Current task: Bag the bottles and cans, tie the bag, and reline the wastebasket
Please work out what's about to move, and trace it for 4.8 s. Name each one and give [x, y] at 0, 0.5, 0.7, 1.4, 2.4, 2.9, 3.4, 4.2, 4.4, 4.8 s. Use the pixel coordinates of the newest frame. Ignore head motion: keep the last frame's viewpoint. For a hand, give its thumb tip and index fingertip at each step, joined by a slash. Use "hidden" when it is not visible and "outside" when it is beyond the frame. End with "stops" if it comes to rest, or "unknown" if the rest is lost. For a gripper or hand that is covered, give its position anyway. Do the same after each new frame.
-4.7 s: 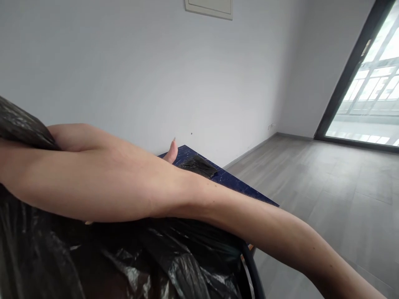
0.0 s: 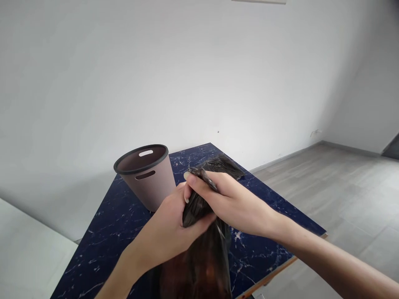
black trash bag filled with bottles and cans: [196, 262] [188, 237] [186, 234] [188, 230] [172, 231] [180, 251] [182, 257] [190, 261] [187, 259] [187, 257]
left hand: [214, 219]/[210, 200] [162, 187]/[167, 191] [158, 185]/[149, 193] [169, 174]/[163, 187] [170, 181]/[167, 202] [193, 202]/[197, 202] [209, 223]/[216, 222] [211, 223]/[212, 216] [207, 221]/[215, 222] [205, 216]/[210, 209]
right hand: [179, 180]/[192, 202] [222, 171]/[212, 183] [237, 166]/[232, 183] [255, 226]/[245, 199] [212, 175]/[211, 186] [189, 226]/[192, 204] [196, 210]/[194, 206] [222, 196]/[217, 206] [214, 209]/[214, 223] [213, 227]/[206, 230]

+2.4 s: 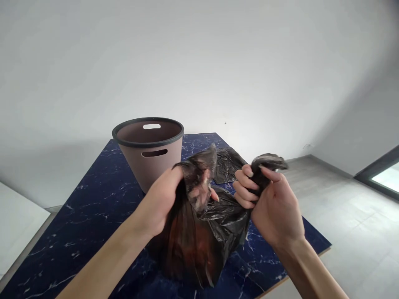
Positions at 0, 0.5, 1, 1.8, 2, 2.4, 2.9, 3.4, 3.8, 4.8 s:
black trash bag filled with bottles and cans: [201, 233] [204, 257] [197, 260] [205, 266] [205, 265] [204, 261] [206, 264] [204, 267] [204, 267] [205, 260]
left hand: [200, 163]/[199, 191] [223, 195]/[226, 195] [231, 222]/[241, 222] [236, 223]/[233, 213] [232, 220]/[239, 222] [229, 214]/[231, 205] [230, 197]/[230, 195] [233, 213]/[240, 203] [232, 204]/[233, 203] [219, 198]/[220, 200]
right hand: [258, 165]/[253, 180] [222, 227]/[212, 196] [222, 205]/[209, 197] [253, 193]/[236, 202] [247, 208]/[239, 224] [242, 229]/[229, 230] [247, 214]/[238, 221] [253, 222]/[233, 212] [246, 217]/[234, 213] [263, 236]/[269, 251]

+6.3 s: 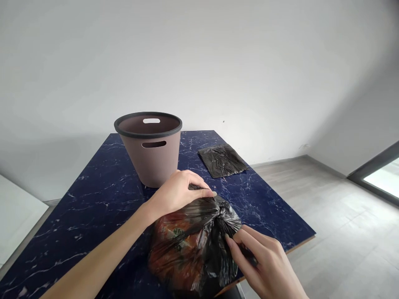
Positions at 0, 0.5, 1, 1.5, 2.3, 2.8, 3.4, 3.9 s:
black trash bag filled with bottles and cans: [195, 243] [197, 238] [197, 234] [202, 227] [260, 192] [267, 198] stops
mauve wastebasket with dark rim: [150, 149] [150, 149] [150, 149] [150, 149] [150, 149] [150, 151] [150, 151] [154, 157]
empty black bin liner: [223, 161] [223, 161] [223, 161] [223, 161] [223, 161] [219, 161] [203, 176] [196, 202]
left hand: [218, 194]/[215, 195] [205, 185]/[196, 190] [204, 173]/[199, 169] [200, 165]/[196, 164] [199, 165]/[197, 164] [169, 144]/[169, 137] [160, 143]/[158, 141] [166, 149]/[159, 149]
right hand: [232, 239]/[243, 260] [242, 253]/[258, 276] [186, 277]/[184, 230] [166, 281]/[154, 224] [253, 209]/[240, 185] [202, 195]/[208, 182] [203, 218]/[203, 202] [201, 241]/[198, 229]

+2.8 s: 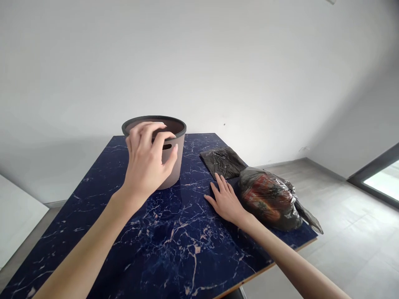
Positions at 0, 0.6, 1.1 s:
empty black bin liner: [223, 163] [208, 177] [204, 201]
left hand: [176, 146]/[176, 140] [167, 146]/[165, 143] [173, 151]/[167, 151]
right hand: [205, 196]/[210, 184] [207, 219]/[206, 203] [206, 241]/[202, 229]

